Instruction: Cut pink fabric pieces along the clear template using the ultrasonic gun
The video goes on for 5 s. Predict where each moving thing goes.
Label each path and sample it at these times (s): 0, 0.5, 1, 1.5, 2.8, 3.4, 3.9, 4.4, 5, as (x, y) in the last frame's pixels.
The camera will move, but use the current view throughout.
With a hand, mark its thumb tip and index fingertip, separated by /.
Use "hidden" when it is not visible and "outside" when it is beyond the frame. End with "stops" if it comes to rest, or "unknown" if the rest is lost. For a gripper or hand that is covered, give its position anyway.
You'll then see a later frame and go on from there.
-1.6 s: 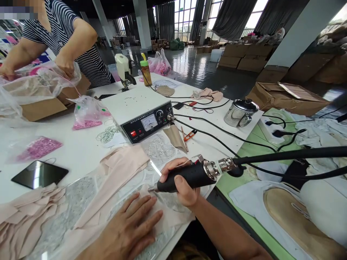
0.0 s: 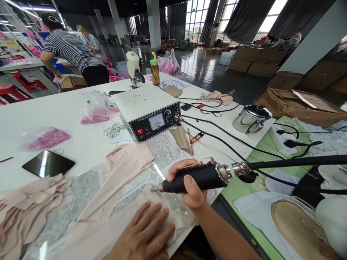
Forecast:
black ultrasonic gun: (198, 178) (218, 197) (218, 201) (267, 223) (290, 248) (231, 200) (202, 181) stops
left hand: (164, 244)/(173, 227) (165, 247)/(174, 229) (163, 247)/(175, 229) (154, 236)/(167, 219) (163, 231)/(172, 217) (167, 233)/(174, 218) (174, 230)/(178, 211) (178, 233)/(181, 215) (182, 237)/(182, 218)
right hand: (184, 176)/(178, 170) (210, 196)/(196, 188) (201, 199)/(191, 192) (258, 225)/(233, 206) outside/(253, 234) (213, 203)/(203, 185) (185, 184)/(175, 177) stops

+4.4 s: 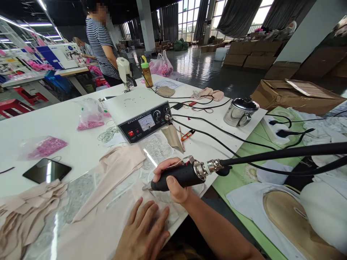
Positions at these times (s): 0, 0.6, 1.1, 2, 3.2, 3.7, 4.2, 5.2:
black ultrasonic gun: (182, 177) (182, 176) (181, 176) (180, 175) (198, 191) (202, 190) (206, 189) (230, 196)
left hand: (165, 227)/(169, 211) (171, 231)/(171, 213) (173, 234)/(171, 212) (178, 235)/(174, 208) (180, 239)/(173, 210) (178, 234)/(174, 209) (177, 236)/(173, 209) (180, 238)/(174, 209)
right hand: (165, 179)/(158, 175) (165, 178)/(159, 173) (163, 177)/(159, 173) (167, 177)/(162, 169) (180, 194)/(174, 186) unknown

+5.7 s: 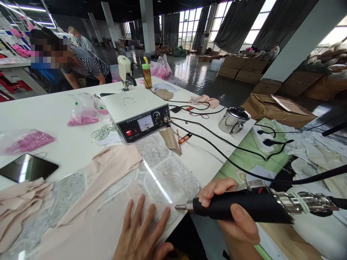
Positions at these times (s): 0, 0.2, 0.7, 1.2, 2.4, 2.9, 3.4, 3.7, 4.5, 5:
black ultrasonic gun: (248, 206) (245, 204) (233, 203) (241, 206) (228, 205) (220, 204) (212, 203) (221, 207) (238, 206) (244, 221)
wide pink fabric piece: (95, 233) (95, 233) (95, 233) (95, 233) (95, 233) (94, 246) outside outside outside hidden
long pink fabric piece: (104, 179) (104, 179) (104, 179) (104, 179) (104, 179) (104, 179) (104, 179) (113, 168) (75, 226) (84, 221)
left hand: (175, 240)/(171, 211) (175, 240)/(170, 211) (176, 241)/(171, 211) (177, 243)/(170, 209) (175, 249)/(170, 213) outside unknown
right hand: (235, 206)/(219, 195) (234, 204)/(217, 194) (221, 205)/(207, 193) (232, 205)/(216, 193) (221, 198)/(209, 190) unknown

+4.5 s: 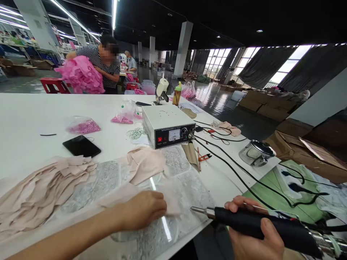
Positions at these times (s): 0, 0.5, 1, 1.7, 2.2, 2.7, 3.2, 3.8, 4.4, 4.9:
black ultrasonic gun: (266, 227) (274, 236) (276, 226) (267, 216) (268, 213) (280, 222) (277, 220) (277, 219) (276, 218) (272, 215)
long pink fabric piece: (117, 199) (121, 198) (121, 197) (126, 193) stops
left hand: (163, 206)/(156, 216) (154, 214)/(162, 212) (154, 216)/(163, 213) (164, 210)/(189, 209) (163, 210)/(189, 208) (163, 210)/(191, 210) (162, 209)/(189, 212) (162, 209)/(189, 213) (162, 209)/(188, 213) (164, 210)/(189, 213)
right hand: (266, 219)/(246, 204) (275, 232)/(249, 211) (265, 213)/(252, 201) (262, 207)/(248, 195) (263, 206)/(249, 193) (277, 217)/(259, 202) (275, 216)/(256, 201) (273, 215)/(255, 200) (270, 213)/(254, 200) (263, 209)/(250, 200)

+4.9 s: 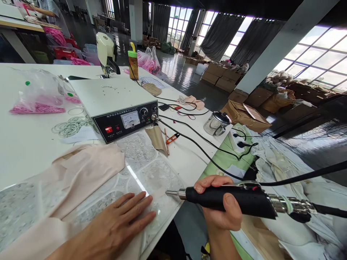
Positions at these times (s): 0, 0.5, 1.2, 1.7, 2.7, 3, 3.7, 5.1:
black ultrasonic gun: (236, 200) (232, 196) (219, 199) (223, 202) (231, 204) (241, 214) (249, 213) (230, 202)
long pink fabric piece: (50, 234) (50, 234) (50, 234) (50, 234) (47, 243) (54, 235) (58, 236) (71, 236)
left hand: (127, 224)/(157, 215) (127, 225)/(157, 216) (128, 226)/(156, 216) (127, 223)/(155, 216) (123, 243)/(144, 226) (96, 250)/(127, 234) (125, 244)/(144, 222) (159, 239)/(162, 207)
right hand: (228, 195)/(215, 187) (222, 190)/(211, 182) (210, 195)/(198, 186) (212, 198)/(199, 188) (219, 200)/(207, 188) (227, 209)/(212, 195) (237, 211)/(220, 197) (226, 206)/(209, 192)

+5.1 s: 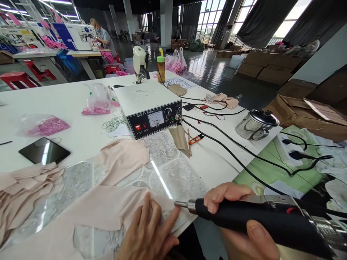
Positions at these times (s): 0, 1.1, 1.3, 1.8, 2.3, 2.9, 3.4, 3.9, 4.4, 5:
black ultrasonic gun: (263, 222) (232, 211) (223, 206) (215, 204) (211, 202) (210, 201) (210, 196) (202, 194) (197, 192) (189, 188)
left hand: (176, 235)/(180, 205) (179, 241)/(177, 204) (181, 238)/(177, 203) (183, 240)/(177, 204) (182, 239)/(175, 207) (179, 238)/(176, 205) (179, 234)/(176, 206) (180, 236)/(176, 204) (178, 241)/(175, 203) (171, 246)/(175, 203)
right hand: (256, 224)/(234, 202) (221, 209)/(205, 195) (212, 205)/(197, 193) (202, 204)/(189, 190) (198, 202)/(187, 191) (195, 197)/(183, 190) (194, 195)/(184, 186) (190, 192)/(181, 182) (183, 189)/(175, 183) (179, 187)/(171, 179)

